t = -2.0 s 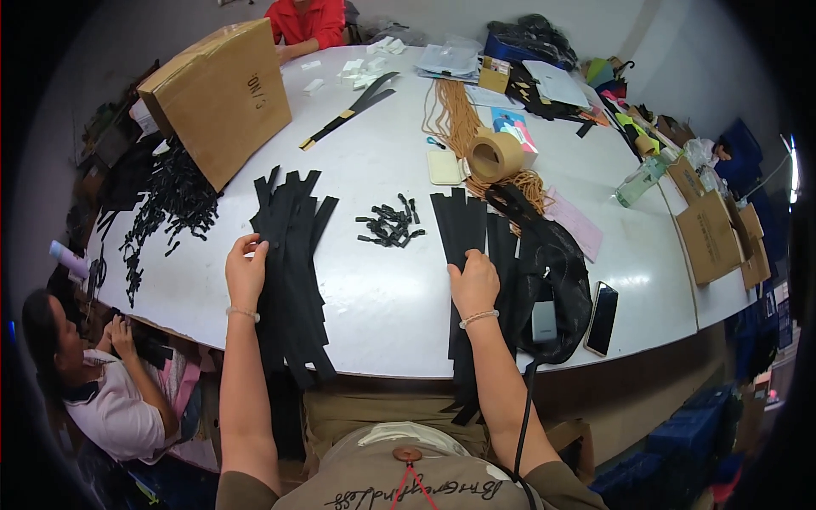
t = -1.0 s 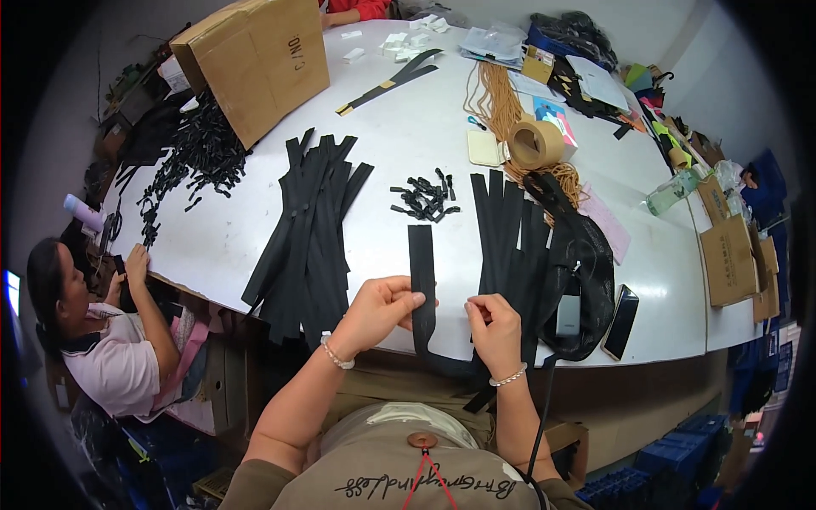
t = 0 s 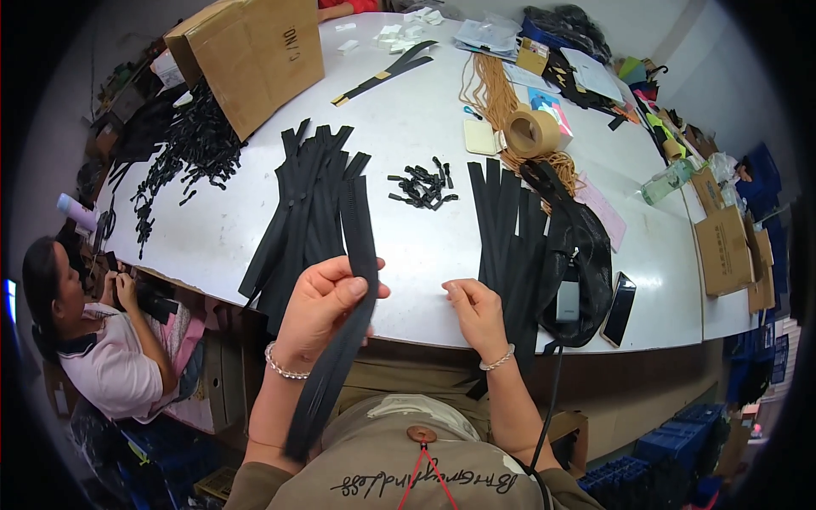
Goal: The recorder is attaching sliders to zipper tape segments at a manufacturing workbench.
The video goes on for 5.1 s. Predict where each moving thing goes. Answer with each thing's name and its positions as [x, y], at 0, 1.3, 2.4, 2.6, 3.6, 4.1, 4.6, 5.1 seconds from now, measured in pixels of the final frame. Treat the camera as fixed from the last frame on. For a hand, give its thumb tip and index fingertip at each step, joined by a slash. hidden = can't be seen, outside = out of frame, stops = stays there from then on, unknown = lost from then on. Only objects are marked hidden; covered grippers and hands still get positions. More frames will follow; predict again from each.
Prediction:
black zipper tape: [353, 325] [429, 348] [429, 346] [433, 345] [454, 330] [450, 337] [447, 338] [444, 360]
black zipper slider with pull tab: hidden hidden hidden [407, 200] [430, 308] [426, 317] [422, 314] [413, 313]
left hand: [363, 283]/[381, 268] [426, 305]/[432, 305] [403, 201]/[400, 188] [407, 209]/[403, 206] [432, 318]/[437, 303] [432, 325]/[431, 310] [426, 322]/[428, 307] [420, 315]/[423, 298]
right hand: [456, 288]/[447, 289] [446, 308]/[440, 319] [442, 294]/[440, 294] [442, 296]/[441, 293] [456, 307]/[452, 302] [449, 316]/[446, 313] [441, 317]/[440, 315] [436, 332]/[433, 335]

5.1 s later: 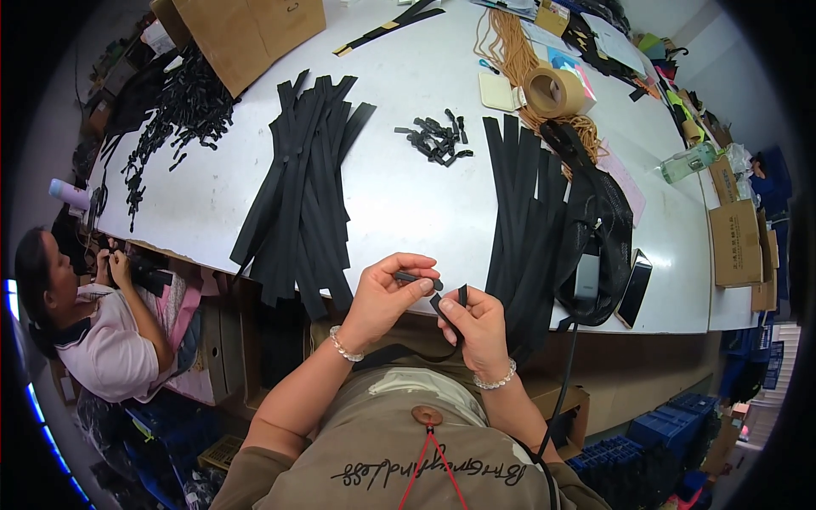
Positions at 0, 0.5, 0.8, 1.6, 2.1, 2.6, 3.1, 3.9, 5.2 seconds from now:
black zipper tape: [454, 334] [455, 334] [456, 337] [458, 340] [457, 341] [455, 341] [454, 341] [453, 341] [433, 335]
black zipper slider with pull tab: [422, 280] [424, 288] [424, 291] [425, 294] [427, 298] [428, 302] [426, 299] [431, 305] [434, 305]
left hand: [430, 284]/[433, 264] [431, 292]/[434, 275] [432, 294]/[434, 280] [431, 297]/[434, 282] [433, 304]/[439, 293] [432, 309]/[442, 295] [427, 303]/[437, 290] [429, 307]/[440, 296] [425, 303]/[443, 298]
right hand: [446, 303]/[443, 306] [448, 303]/[445, 308] [450, 305]/[448, 314] [451, 309]/[449, 319] [450, 312]/[447, 320] [450, 311]/[448, 320] [448, 312]/[446, 321] stops

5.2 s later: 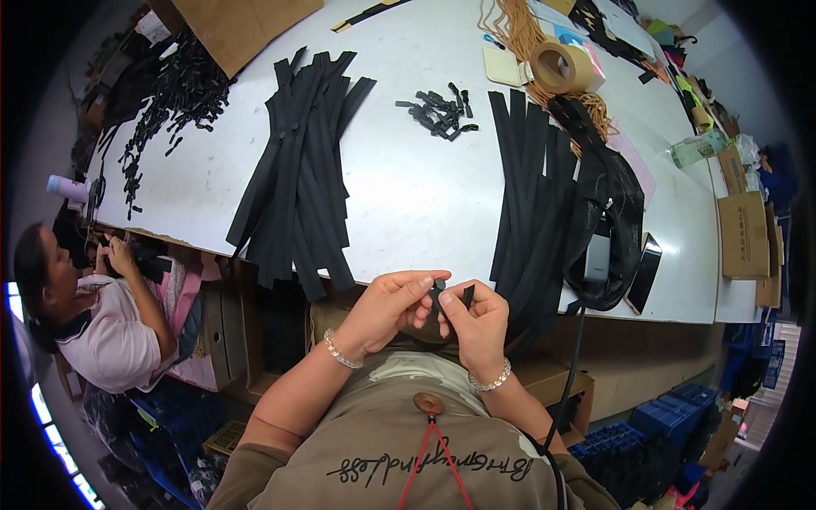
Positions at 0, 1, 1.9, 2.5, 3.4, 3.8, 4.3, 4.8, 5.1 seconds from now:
black zipper tape: [436, 316] [451, 332] [449, 331] [448, 330] [450, 329] [448, 329] [445, 328] [438, 317] [440, 320]

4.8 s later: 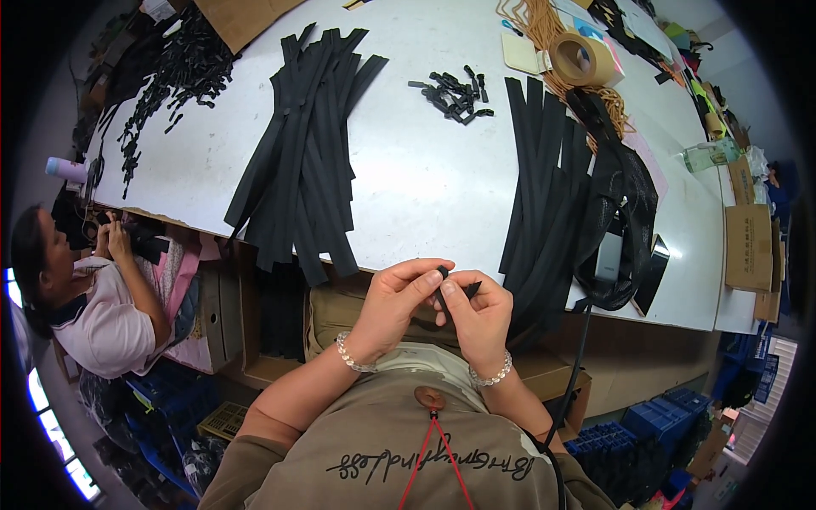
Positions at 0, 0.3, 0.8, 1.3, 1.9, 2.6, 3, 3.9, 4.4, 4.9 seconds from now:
black zipper tape: [445, 309] [447, 312] [454, 319] [456, 319] [457, 322] [457, 323] [455, 325] [438, 310] [422, 320] [426, 327]
black zipper slider with pull tab: [442, 272] [440, 278] [437, 273] [441, 276] [440, 282] [438, 286] [438, 289] [427, 266] [429, 267] [434, 290]
left hand: [433, 273]/[450, 270] [428, 272]/[448, 277] [422, 269]/[441, 267] [426, 275]/[445, 271] [428, 281]/[444, 275] [429, 285]/[439, 282] [431, 288]/[439, 286] [423, 271]/[434, 260] [419, 273]/[432, 261] [426, 293]/[437, 283]
right hand: [450, 283]/[444, 289] [450, 287]/[447, 293] [449, 291]/[444, 301] [451, 291]/[448, 300] [450, 293]/[449, 305] [451, 295]/[453, 311] [449, 296]/[450, 311] [453, 296]/[449, 286] [444, 292]/[439, 298] [442, 301]/[446, 314]

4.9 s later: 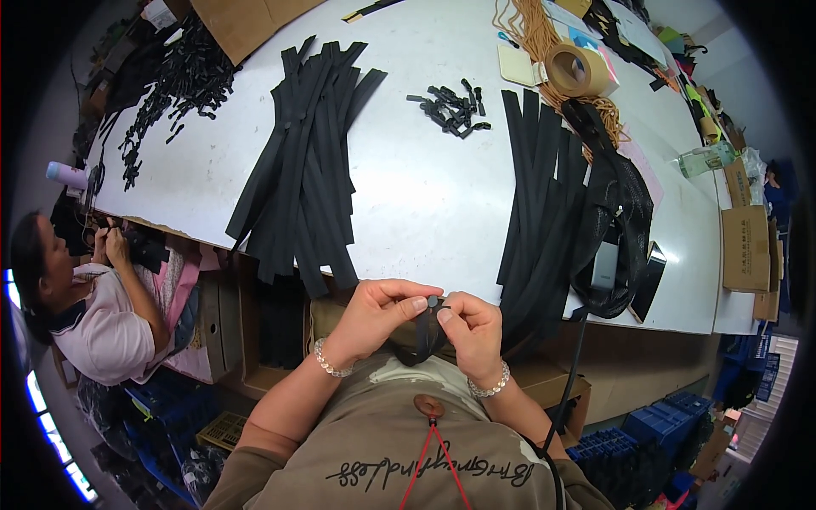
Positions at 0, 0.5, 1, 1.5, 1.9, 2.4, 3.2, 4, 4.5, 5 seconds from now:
left hand: [425, 304]/[436, 295] [427, 306]/[440, 298] [427, 311]/[439, 302] [426, 317]/[437, 296] [429, 317]/[430, 299] [432, 321]/[430, 314] [421, 325]/[424, 316] [420, 326]/[421, 318] [425, 314]/[428, 308] [425, 315]/[428, 313]
right hand: [441, 312]/[445, 325] [439, 316]/[446, 329] [443, 313]/[446, 326] [449, 309]/[446, 305] [444, 316]/[440, 301] [448, 316]/[446, 304] [451, 318]/[450, 309] [448, 321]/[443, 310] [444, 317]/[438, 302] [445, 315]/[440, 302]

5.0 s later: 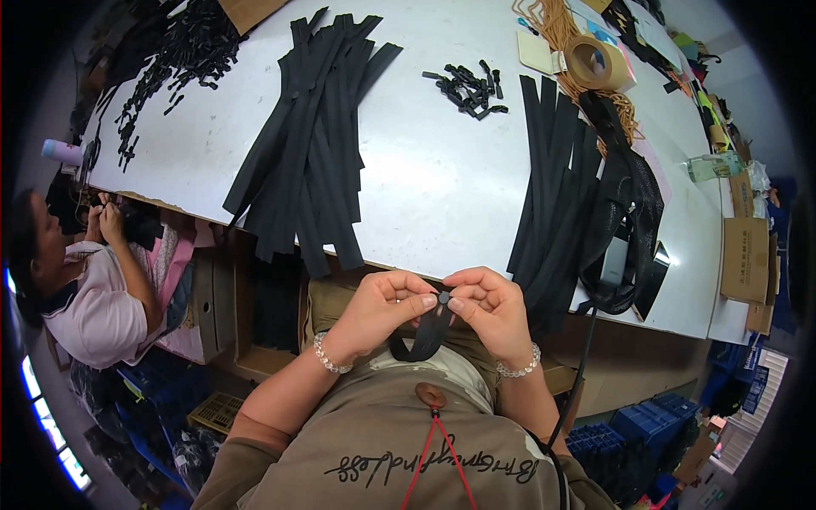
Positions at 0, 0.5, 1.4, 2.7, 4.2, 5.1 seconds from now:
black zipper slider with pull tab: [442, 296] [442, 294] [436, 299] [436, 304] [433, 313] [429, 296]
left hand: [433, 301]/[436, 299] [432, 302]/[433, 299] [426, 304]/[434, 292] [430, 319]/[436, 310] [427, 314]/[439, 306] [420, 302]/[431, 286]
right hand: [454, 302]/[449, 288] [446, 306]/[443, 295] [444, 311]/[445, 309] [433, 328]/[437, 326] [435, 326]/[447, 329] [442, 308]/[443, 323]

